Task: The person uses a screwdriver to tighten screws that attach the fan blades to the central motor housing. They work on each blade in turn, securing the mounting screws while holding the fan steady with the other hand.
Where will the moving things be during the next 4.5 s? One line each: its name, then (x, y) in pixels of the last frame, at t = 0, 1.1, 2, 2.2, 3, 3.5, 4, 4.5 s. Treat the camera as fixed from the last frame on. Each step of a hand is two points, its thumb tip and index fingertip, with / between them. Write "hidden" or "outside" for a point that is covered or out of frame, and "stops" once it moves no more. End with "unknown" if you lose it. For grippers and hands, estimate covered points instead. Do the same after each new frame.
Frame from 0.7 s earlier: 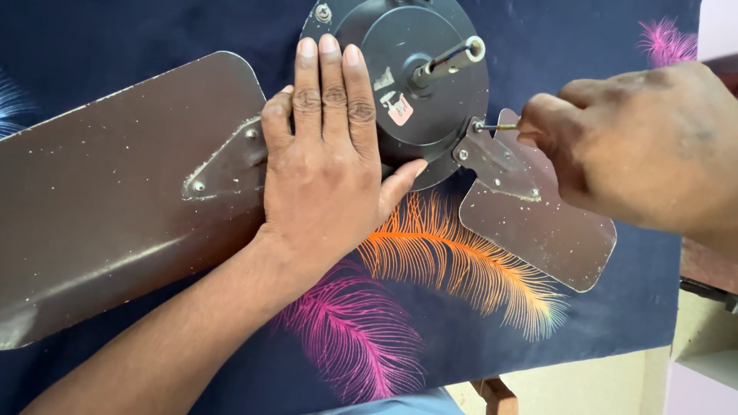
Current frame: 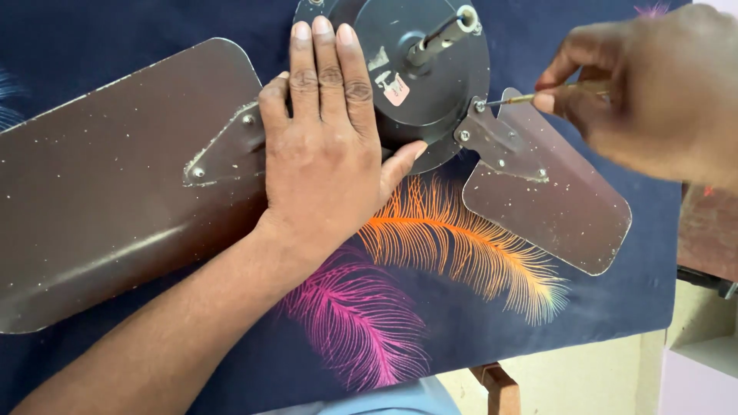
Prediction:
yellow-handled screwdriver: (553, 92) (550, 97) (548, 100) (547, 99) (510, 106) (511, 109) (513, 109) (524, 107)
right hand: (544, 103)/(554, 92) (588, 137)/(538, 103) (571, 147)/(522, 110) (569, 148)/(521, 108) (566, 102)/(538, 83) (584, 128)/(533, 87) (549, 127)/(542, 107) (545, 100)/(552, 114)

